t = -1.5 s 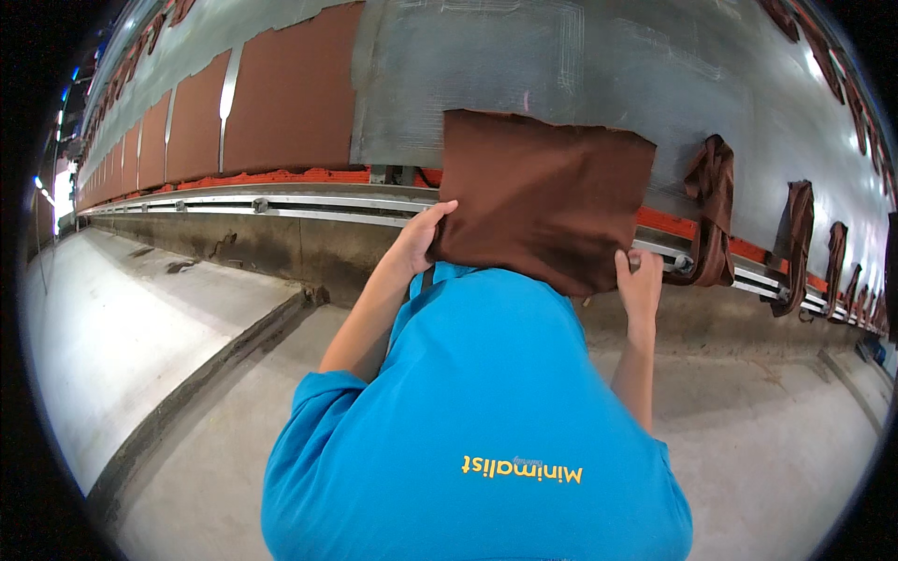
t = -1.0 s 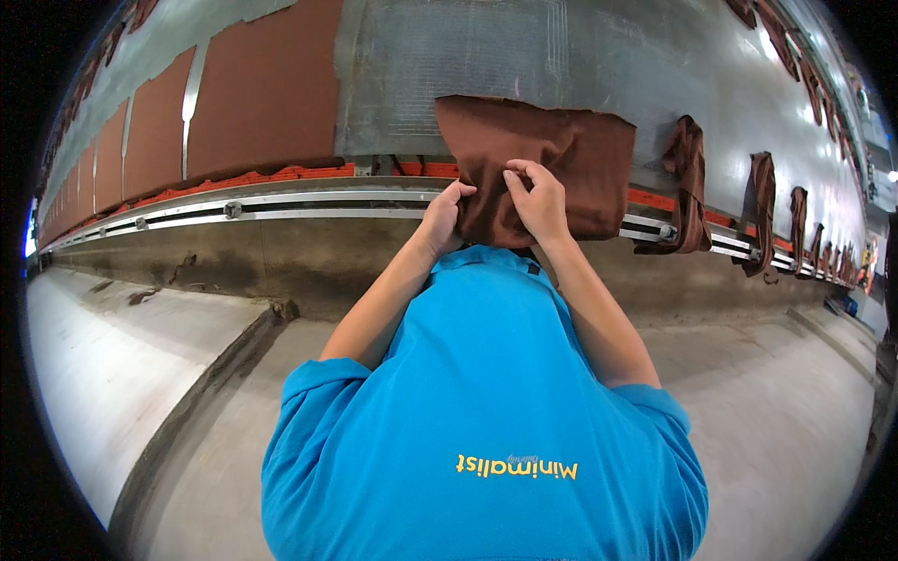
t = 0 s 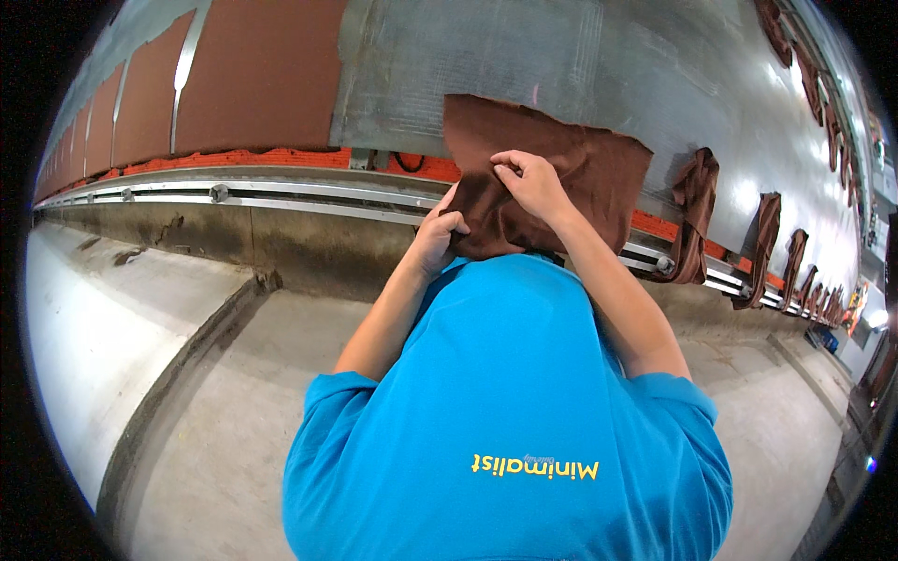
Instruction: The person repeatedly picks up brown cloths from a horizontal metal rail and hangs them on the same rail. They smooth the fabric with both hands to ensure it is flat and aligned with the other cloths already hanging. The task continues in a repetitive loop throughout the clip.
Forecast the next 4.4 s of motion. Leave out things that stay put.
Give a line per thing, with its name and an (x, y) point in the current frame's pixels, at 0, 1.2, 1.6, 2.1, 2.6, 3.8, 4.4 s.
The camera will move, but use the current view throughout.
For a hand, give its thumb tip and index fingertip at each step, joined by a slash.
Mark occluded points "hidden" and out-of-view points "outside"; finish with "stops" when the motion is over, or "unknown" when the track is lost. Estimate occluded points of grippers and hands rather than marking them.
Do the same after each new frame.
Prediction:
brown fabric panel: (544, 175) (545, 179) (544, 177) (547, 178) (552, 184) (548, 188) (536, 211)
left hand: (464, 226)/(475, 180) (445, 209)/(472, 201) (452, 204)/(474, 202) (475, 172)/(478, 163) (480, 182)/(474, 158) (469, 168)/(472, 168) (424, 177)/(440, 171)
right hand: (499, 169)/(496, 159) (507, 194)/(507, 187) (518, 184)/(516, 184) (512, 187)/(511, 184) (508, 163)/(507, 156) (613, 318)/(615, 312) (638, 264)/(625, 242)

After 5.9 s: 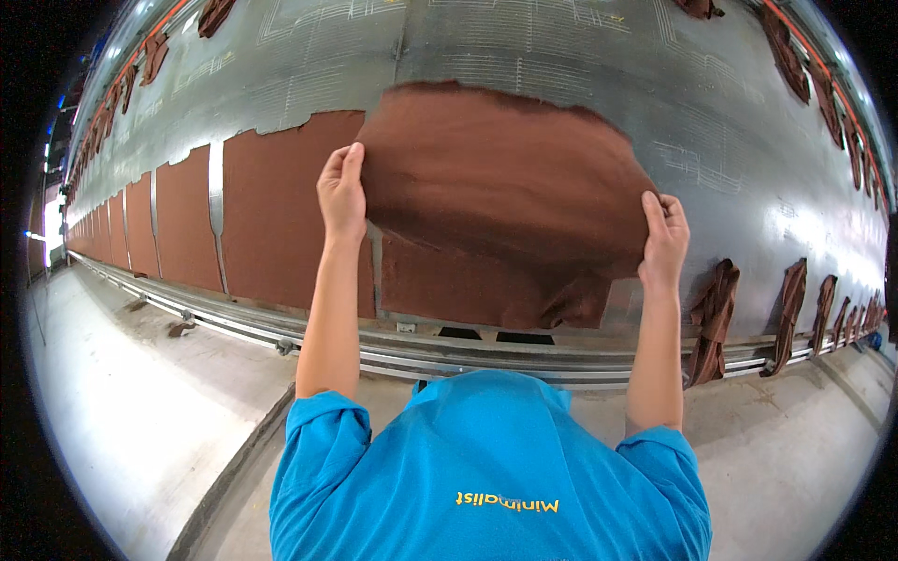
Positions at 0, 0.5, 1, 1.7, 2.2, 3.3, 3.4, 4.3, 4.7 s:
left hand: (353, 146)/(366, 151) (377, 165)/(386, 174) (376, 174)/(385, 181) (386, 179)/(393, 185) (387, 175)/(389, 183) (399, 146)/(397, 124) (400, 146)/(397, 124) (498, 172)/(481, 128) (507, 169)/(483, 124)
right hand: (650, 196)/(648, 198) (620, 200)/(618, 201) (615, 207)/(613, 209) (622, 210)/(621, 211) (616, 211)/(622, 207) (445, 165)/(444, 135) (441, 170)/(440, 139) (624, 207)/(629, 201) (557, 170)/(563, 157)

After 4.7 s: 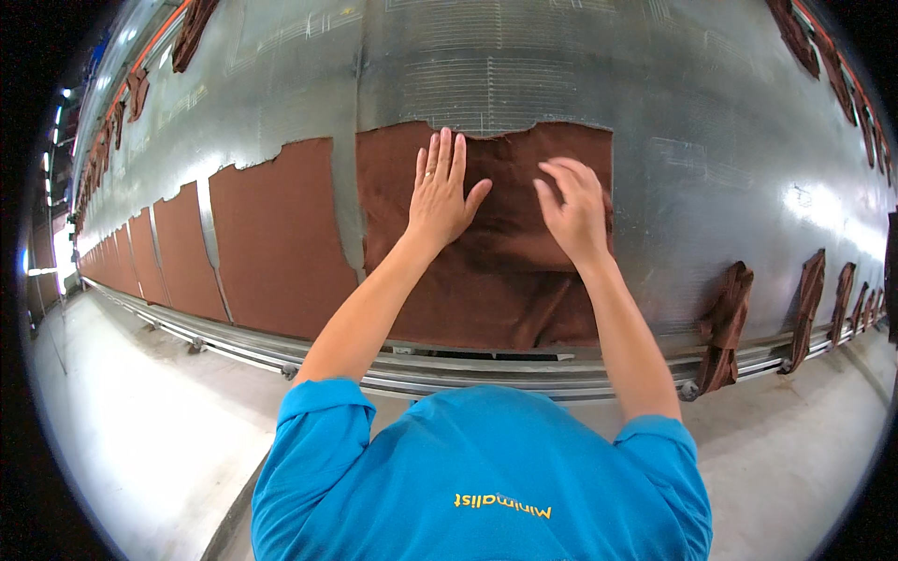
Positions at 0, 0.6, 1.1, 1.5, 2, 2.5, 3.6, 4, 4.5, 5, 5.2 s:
brown fabric panel: (488, 236) (484, 239) (486, 237) (492, 235) (494, 234) (488, 237) (484, 290) (488, 259) (501, 251) stops
left hand: (488, 183)/(457, 136) (496, 205)/(496, 146) (536, 242)/(535, 178) unknown
right hand: (541, 182)/(547, 166) (505, 133)/(509, 126) (612, 147)/(625, 150) (606, 143)/(609, 150) (558, 166)/(574, 130) (619, 169)/(639, 150) (619, 377)/(615, 366) (593, 376)/(592, 367) (599, 287)/(604, 291) (589, 311)/(596, 304) (588, 319)/(598, 309)

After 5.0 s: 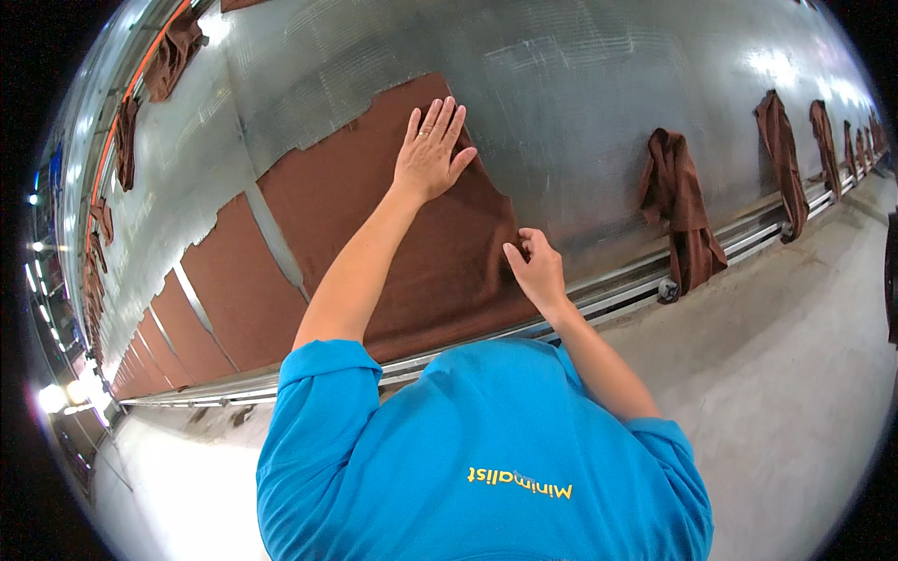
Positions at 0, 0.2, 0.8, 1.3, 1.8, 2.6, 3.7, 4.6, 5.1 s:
brown fabric panel: (400, 224) (397, 222) (386, 219) (383, 214) (379, 220) (381, 224) (390, 216) stops
brown fabric panel: (679, 208) (679, 208) (679, 208) (679, 208) (679, 208) (679, 208) (676, 206) (746, 276) (774, 342)
left hand: (474, 150)/(460, 106) (486, 191)/(480, 146) (518, 316)/(529, 279) (333, 294)/(326, 299) (333, 304)/(327, 288) (340, 312)/(326, 291) (413, 270)/(390, 246) (745, 274)/(733, 267) (717, 295)/(704, 295)
right hand: (510, 244)/(519, 235) (509, 252)/(520, 239) (523, 259)/(528, 250) (408, 198)/(399, 157) (381, 186)/(352, 153) (326, 235)/(299, 208) (695, 260)/(699, 248) (796, 288)/(784, 274) (744, 333)/(742, 330)

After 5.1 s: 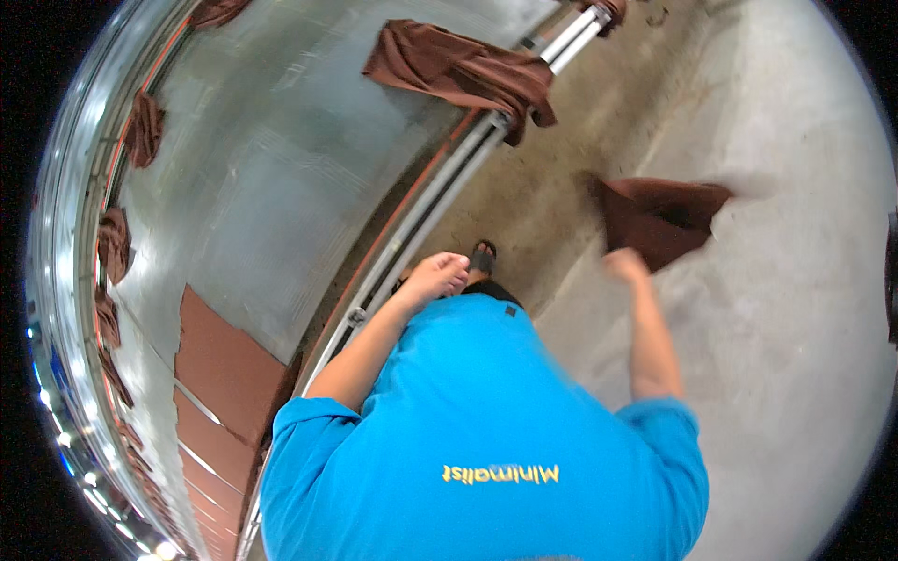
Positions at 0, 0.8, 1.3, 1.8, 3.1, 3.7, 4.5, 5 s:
brown fabric panel: (659, 217) (546, 152) (288, 232) (271, 268) (296, 250) (300, 246) (302, 250) (288, 283)
left hand: (465, 265)/(467, 270) (492, 255)/(490, 230) (200, 350)/(190, 331) (297, 403)/(295, 395) (274, 322)/(281, 324) (278, 320)/(286, 320) (260, 326)/(270, 324) (217, 361)/(219, 355)
right hand: (610, 242)/(613, 238) (605, 124)/(590, 94) (359, 44)/(342, 58) (337, 158)/(347, 160) (310, 200)/(307, 191) (285, 270)/(287, 267) (374, 189)/(383, 188) (300, 156)/(302, 162)

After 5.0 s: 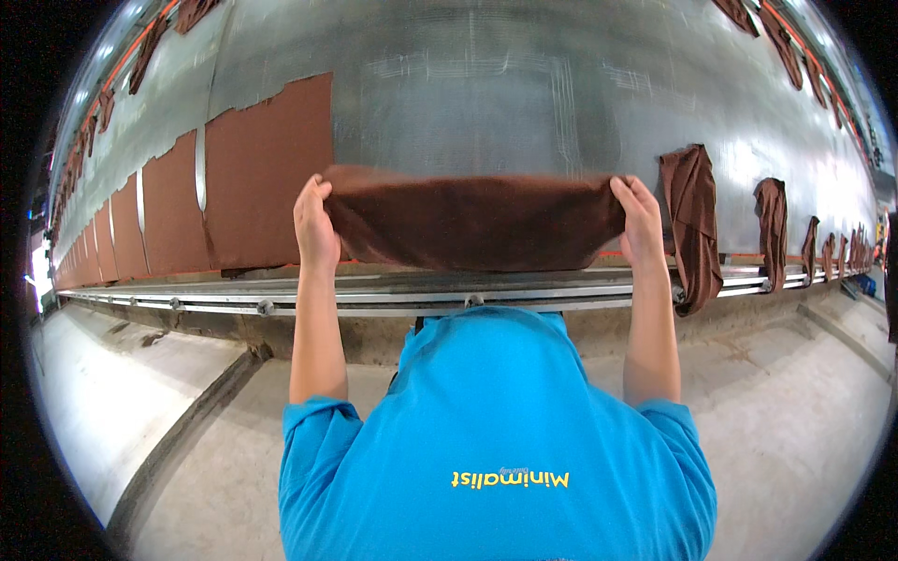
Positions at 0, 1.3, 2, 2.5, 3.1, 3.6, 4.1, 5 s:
brown fabric panel: (474, 220) (472, 147) (471, 153) (471, 151) (468, 145) (461, 146) (460, 142) (471, 144)
left hand: (317, 183)/(324, 179) (353, 137)/(361, 143) (357, 148)/(362, 151) (358, 149)/(364, 153) (374, 131)/(367, 121) (378, 111)/(376, 96) (371, 106)/(368, 82) (475, 114)/(468, 78)
right hand: (616, 180)/(608, 180) (578, 135)/(575, 139) (578, 143)/(577, 147) (517, 90)/(535, 61) (434, 134)/(424, 104) (418, 104)/(415, 72) (408, 123)/(400, 90) (581, 184)/(592, 162)

